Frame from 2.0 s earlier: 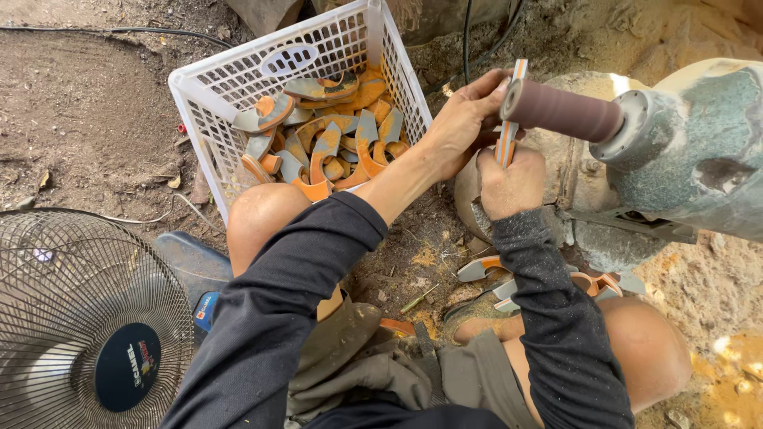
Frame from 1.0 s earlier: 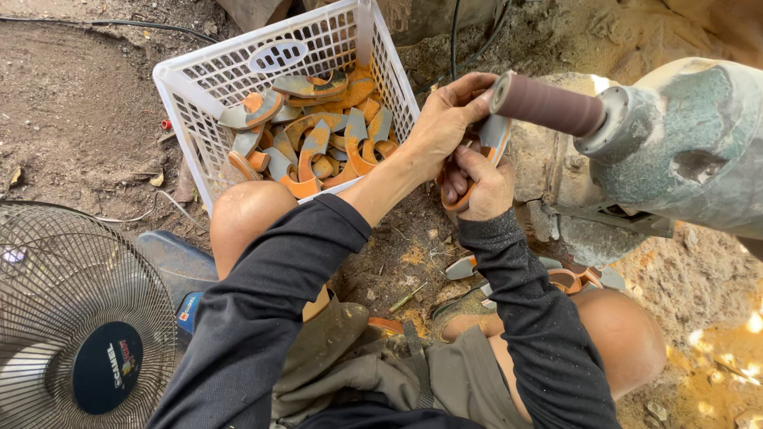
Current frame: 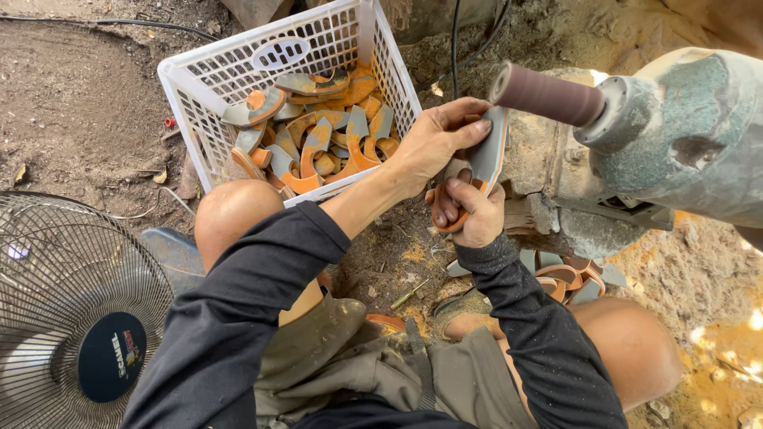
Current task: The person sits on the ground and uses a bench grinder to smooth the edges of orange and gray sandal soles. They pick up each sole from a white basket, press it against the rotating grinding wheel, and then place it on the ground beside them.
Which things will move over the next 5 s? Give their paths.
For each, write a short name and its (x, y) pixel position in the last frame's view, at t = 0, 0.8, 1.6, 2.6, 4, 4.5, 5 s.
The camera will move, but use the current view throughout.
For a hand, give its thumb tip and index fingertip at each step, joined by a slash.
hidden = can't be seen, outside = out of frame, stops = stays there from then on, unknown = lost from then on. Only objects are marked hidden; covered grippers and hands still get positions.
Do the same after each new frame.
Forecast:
curved orange and gray sandal sole: (484, 161) (486, 152) (493, 134) (485, 175) (497, 159) (488, 178) (481, 155)
left hand: (484, 125)/(495, 110) (487, 97)/(504, 92) (498, 75)/(512, 68) (487, 127)/(511, 128) (492, 96)/(514, 97) (483, 132)/(501, 120) (485, 98)/(496, 87)
right hand: (456, 180)/(459, 195) (502, 132)/(473, 132) (512, 115)/(479, 119) (504, 165)/(472, 178) (519, 136)/(497, 143) (505, 171)/(480, 174) (500, 137)/(463, 149)

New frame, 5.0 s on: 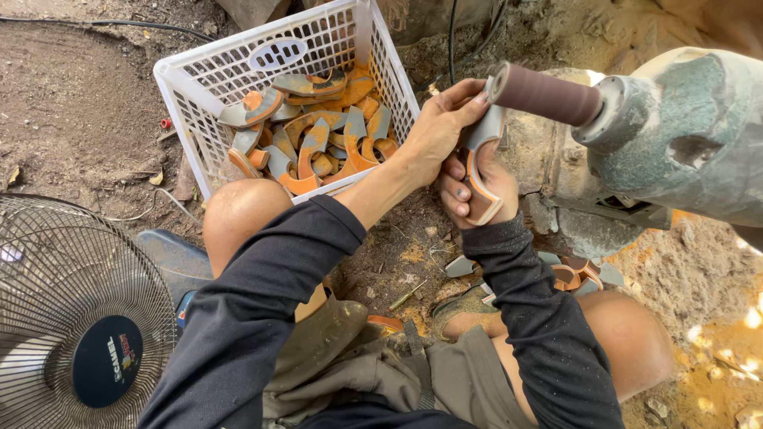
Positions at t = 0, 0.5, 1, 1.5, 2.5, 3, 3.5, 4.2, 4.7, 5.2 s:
curved orange and gray sandal sole: (479, 157) (484, 121) (474, 156) (460, 194) (474, 269) hidden hidden hidden hidden hidden
curved orange and gray sandal sole: (310, 149) (310, 149) (310, 149) (310, 149) (313, 155) (404, 149) (480, 151) (485, 146) (482, 141) (493, 103)
left hand: (483, 99)/(494, 88) (490, 65)/(499, 55) (485, 104)/(496, 91) (453, 125)/(462, 121) (326, 152)/(318, 140) (388, 138)/(408, 129) (463, 117)/(471, 121) (489, 118)/(506, 116) (487, 103)/(501, 108) (491, 70)/(501, 75)
right hand: (498, 139)/(460, 151) (501, 108)/(466, 114) (491, 147)/(452, 153) (468, 198)/(461, 185) (466, 278)/(466, 257) (444, 225)/(470, 173) (452, 181)/(460, 165) (450, 164)/(445, 165) (451, 173)/(449, 167) (462, 159)/(457, 164)

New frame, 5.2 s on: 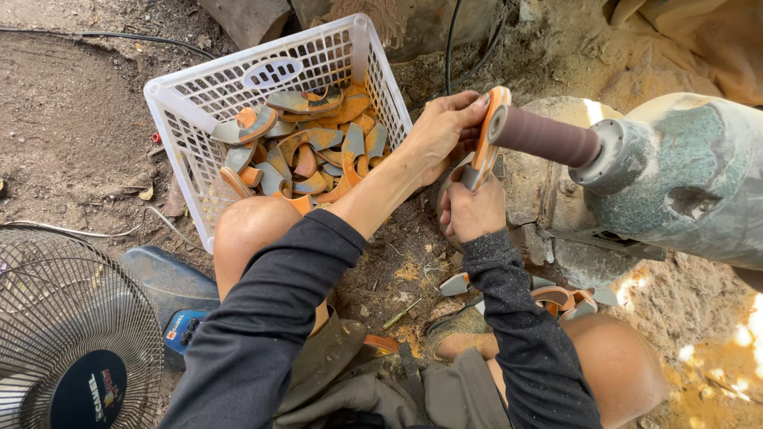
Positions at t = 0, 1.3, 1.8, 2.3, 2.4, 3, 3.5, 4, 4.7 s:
curved orange and gray sandal sole: (488, 138) (483, 161) (482, 183) (484, 187) (484, 185) (488, 176) (488, 169) (500, 120) (501, 119)
left hand: (486, 100)/(497, 104) (487, 113)/(496, 124) (485, 136)/(498, 139) (489, 158)/(506, 145) (490, 155)/(508, 143) (491, 147)/(506, 136) (493, 123)/(503, 136) (499, 84)/(507, 93) (501, 83)/(505, 78)
right hand: (456, 187)/(451, 192) (460, 197)/(459, 195) (454, 207)/(455, 205) (446, 194)/(448, 203) (448, 193)/(447, 199) (454, 193)/(454, 194) (459, 198)/(461, 198) (468, 179)/(466, 186) (472, 175)/(467, 188)

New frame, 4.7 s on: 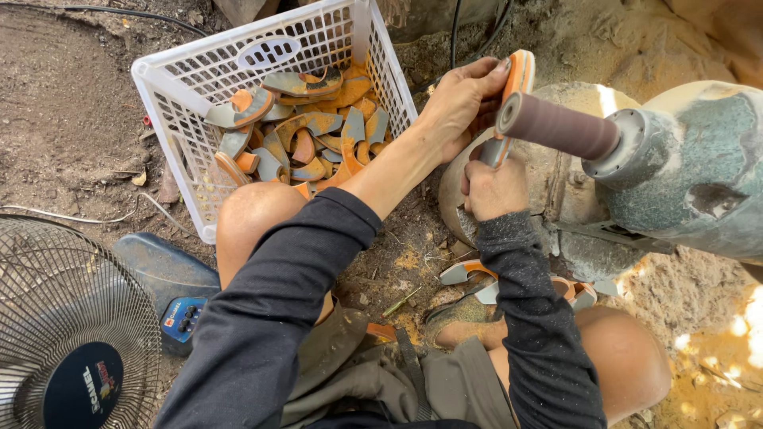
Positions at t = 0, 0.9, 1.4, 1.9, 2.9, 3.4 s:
curved orange and gray sandal sole: (509, 110) (492, 170) (489, 168) (488, 157) (502, 127) (494, 181)
left hand: (506, 68)/(510, 63) (496, 138)/(511, 130) (500, 145)/(514, 132) (497, 108)/(509, 118) (503, 76)/(515, 81) (499, 145)/(511, 137)
right hand: (473, 167)/(468, 180) (450, 201)/(450, 198) (419, 183)/(432, 157) (437, 189)/(440, 173) (462, 169)/(457, 181) (435, 204)/(440, 187)

